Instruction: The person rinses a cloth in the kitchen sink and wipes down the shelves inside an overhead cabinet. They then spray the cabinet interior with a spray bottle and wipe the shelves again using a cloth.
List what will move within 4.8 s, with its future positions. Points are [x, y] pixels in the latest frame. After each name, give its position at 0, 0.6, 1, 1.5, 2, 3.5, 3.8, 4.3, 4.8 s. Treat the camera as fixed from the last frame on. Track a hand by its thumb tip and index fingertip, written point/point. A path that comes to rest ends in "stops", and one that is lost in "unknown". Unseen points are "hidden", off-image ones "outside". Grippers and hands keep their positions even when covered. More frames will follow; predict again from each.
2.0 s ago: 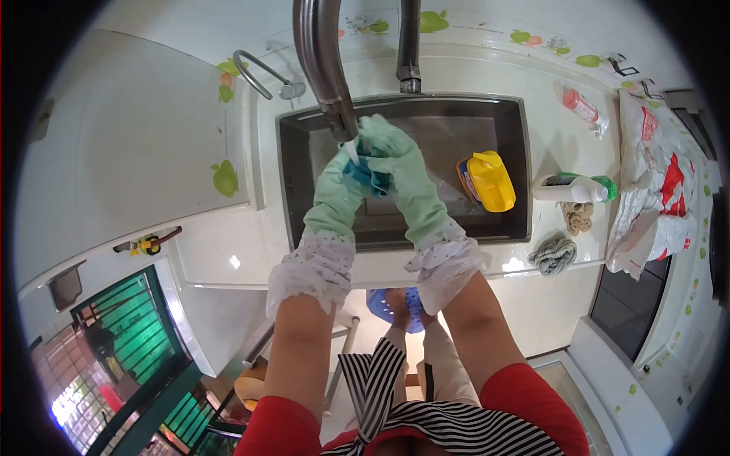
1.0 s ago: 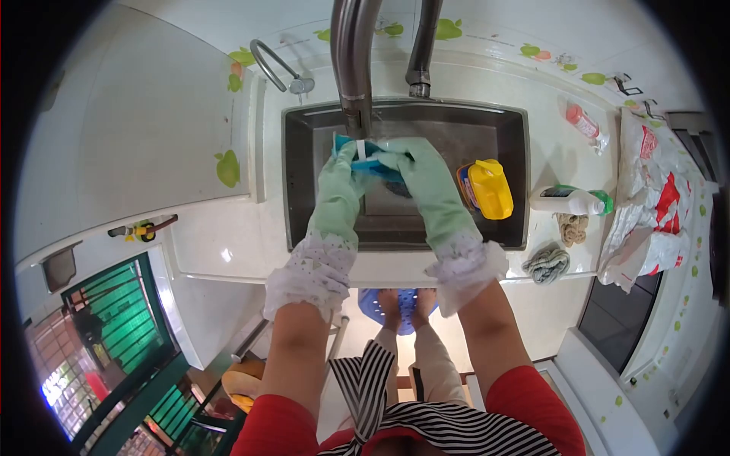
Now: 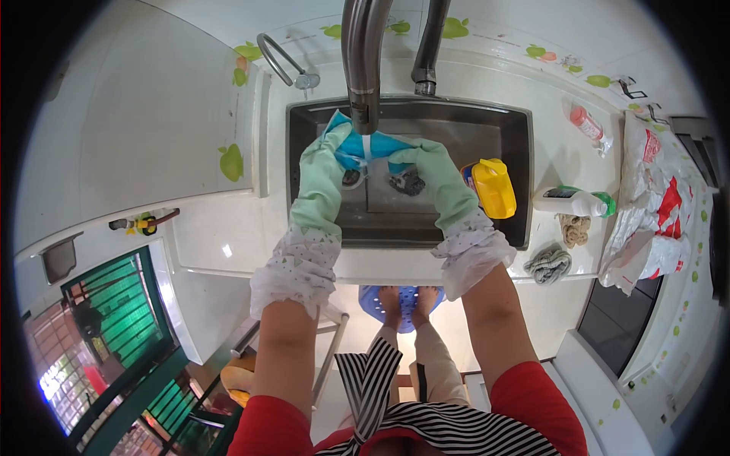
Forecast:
blue cleaning cloth: [365, 146] [361, 165] [367, 163] [368, 165] hidden [462, 175] [549, 280] hidden hidden
metal faucet lever handle: [425, 85] [425, 85] [425, 85] [427, 86] [441, 87] stops
left hand: [324, 133]/[334, 130] [360, 148]/[376, 139] [345, 138]/[373, 128] [347, 142]/[368, 136] [391, 161]/[398, 170] [376, 91]/[469, 109] unknown
right hand: [396, 158]/[390, 147] [383, 154]/[375, 146] [375, 161]/[373, 143] [432, 92]/[432, 94] [401, 164]/[382, 153] [441, 201]/[457, 101] [600, 154]/outside unknown

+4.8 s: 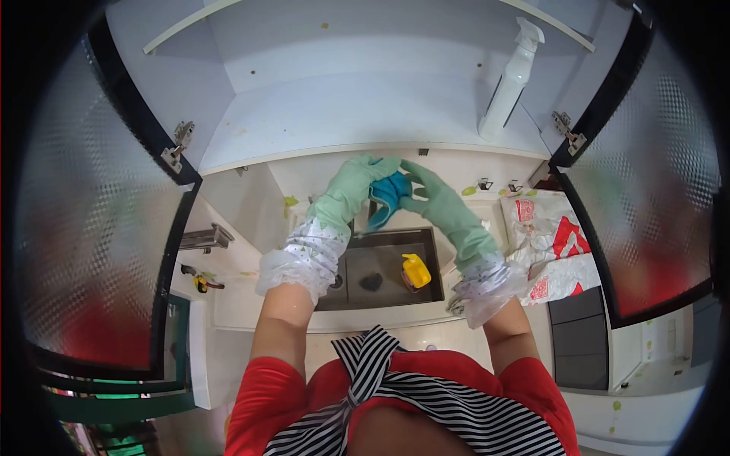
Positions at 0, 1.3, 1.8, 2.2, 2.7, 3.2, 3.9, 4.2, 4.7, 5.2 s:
blue cleaning cloth: [388, 196] [563, 22] outside outside outside outside outside outside outside outside
left hand: [394, 161]/[397, 170] [335, 104]/[311, 93] [333, 104]/[316, 98] [332, 103]/[316, 99] [332, 104]/[314, 99] [330, 106]/[312, 107] [329, 104]/[313, 108] [318, 108]/[302, 112] [288, 103]/[272, 112] [284, 107]/[268, 114]
right hand: [402, 197]/[405, 166] outside/[565, 3] outside/[522, 6] outside outside outside outside outside outside outside

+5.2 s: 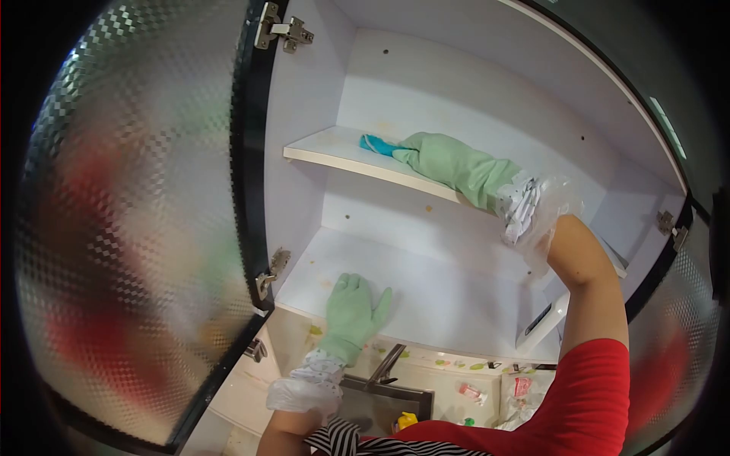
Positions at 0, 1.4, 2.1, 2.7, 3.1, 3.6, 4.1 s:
blue cleaning cloth: [379, 146] [383, 171] [462, 170] [468, 177] [325, 152] [495, 275] [452, 315]
right hand: [397, 153]/[401, 151] [405, 170]/[385, 159] [466, 151]/[456, 157] [452, 177]/[456, 178] [322, 154]/[318, 160] [492, 285]/[492, 265] [449, 320]/[454, 314]

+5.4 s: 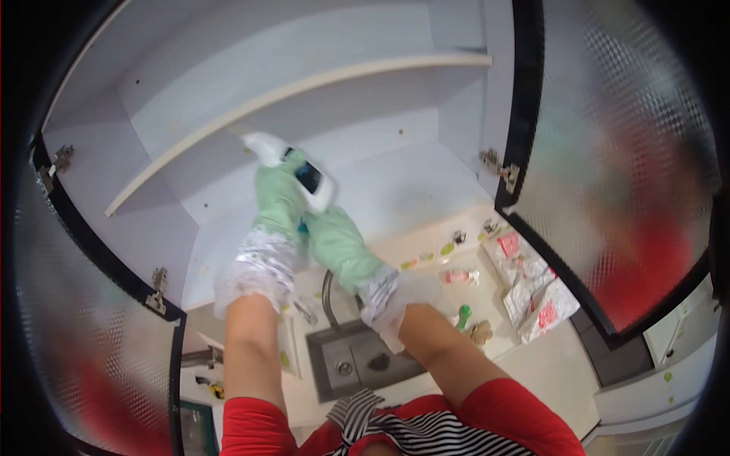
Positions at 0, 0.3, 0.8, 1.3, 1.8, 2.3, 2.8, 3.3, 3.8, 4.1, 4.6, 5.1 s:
blue cleaning cloth: [303, 229] [324, 213] [390, 191] [392, 155] [392, 148] [334, 202] [361, 207] [357, 188] [260, 256] [329, 165] [302, 176] [269, 249]
white spray bottle with dark label: [299, 172] [216, 204] [197, 223] [195, 219] [195, 219] [196, 220] [196, 218] [198, 219] [201, 220] [202, 214] [202, 217] [193, 220]
left hand: [299, 152]/[295, 156] [236, 205]/[231, 206] [229, 241]/[223, 243] [230, 240]/[224, 248] [228, 239]/[223, 247] [230, 239]/[224, 248] [230, 238]/[224, 249] [230, 238]/[225, 252] [232, 242]/[225, 250] [233, 239]/[224, 240] [229, 242]/[218, 239] [221, 235]/[214, 235]
right hand: [310, 229]/[311, 222] [322, 212]/[321, 203] [383, 204]/[388, 201] [390, 142]/[385, 153] [376, 165]/[382, 164] [337, 204]/[330, 195] [365, 228]/[359, 214] [348, 169]/[356, 169] [265, 253]/[271, 241] [329, 170]/[336, 167] [298, 190]/[307, 184] [280, 251]/[272, 241]

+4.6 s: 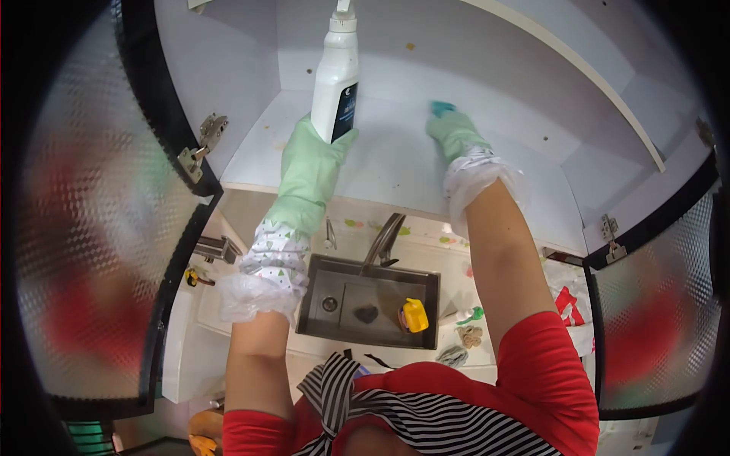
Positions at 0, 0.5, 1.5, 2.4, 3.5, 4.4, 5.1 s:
blue cleaning cloth: [441, 109] [400, 178] [355, 111] [260, 107] [325, 193] [324, 178] [497, 185]
white spray bottle with dark label: [336, 80] [329, 76] [258, 263] [271, 316] [293, 313] [290, 305] [282, 304]
left hand: [355, 133]/[333, 118] [358, 119]/[338, 112] [301, 294]/[282, 277] [295, 350]/[286, 331] [321, 349]/[314, 337] [322, 340]/[313, 332] [312, 340]/[303, 317]
right hand: [432, 120]/[438, 119] [412, 181]/[402, 162] [381, 101]/[372, 106] [264, 107]/[274, 98] [351, 171]/[334, 169] [319, 179]/[349, 158] [507, 167]/[502, 153]

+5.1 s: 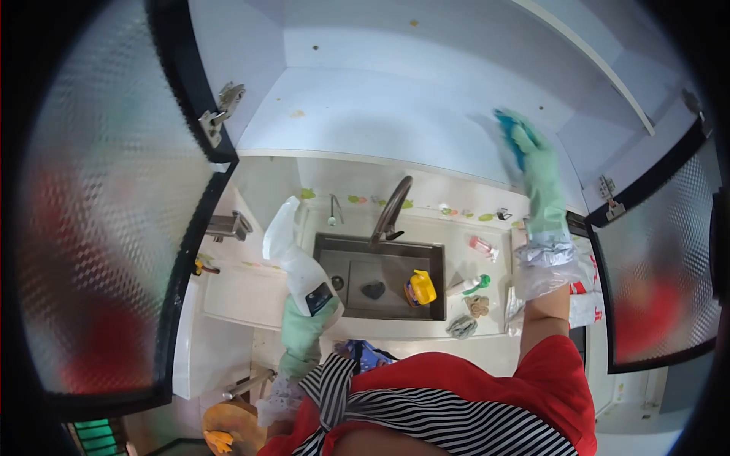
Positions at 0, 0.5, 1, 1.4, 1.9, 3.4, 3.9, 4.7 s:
blue cleaning cloth: [511, 135] [433, 105] [258, 100] [257, 150] [436, 176] [415, 272] [437, 311] [437, 311]
white spray bottle with dark label: [302, 271] [306, 270] [285, 293] [288, 288] [295, 291] [327, 278] [362, 260] [490, 219]
left hand: [336, 304]/[324, 283] [337, 303]/[328, 289] [320, 322]/[312, 316] [325, 319]/[313, 310] [331, 325]/[318, 308] [367, 311]/[347, 286] [393, 302]/[374, 272] [480, 272]/[466, 242]
right hand: [512, 128]/[506, 116] [436, 106]/[440, 105] [262, 102]/[266, 97] [273, 145]/[258, 136] [418, 168]/[394, 156] [421, 270]/[412, 261] [478, 237]/[447, 227] [484, 199]/[515, 162]

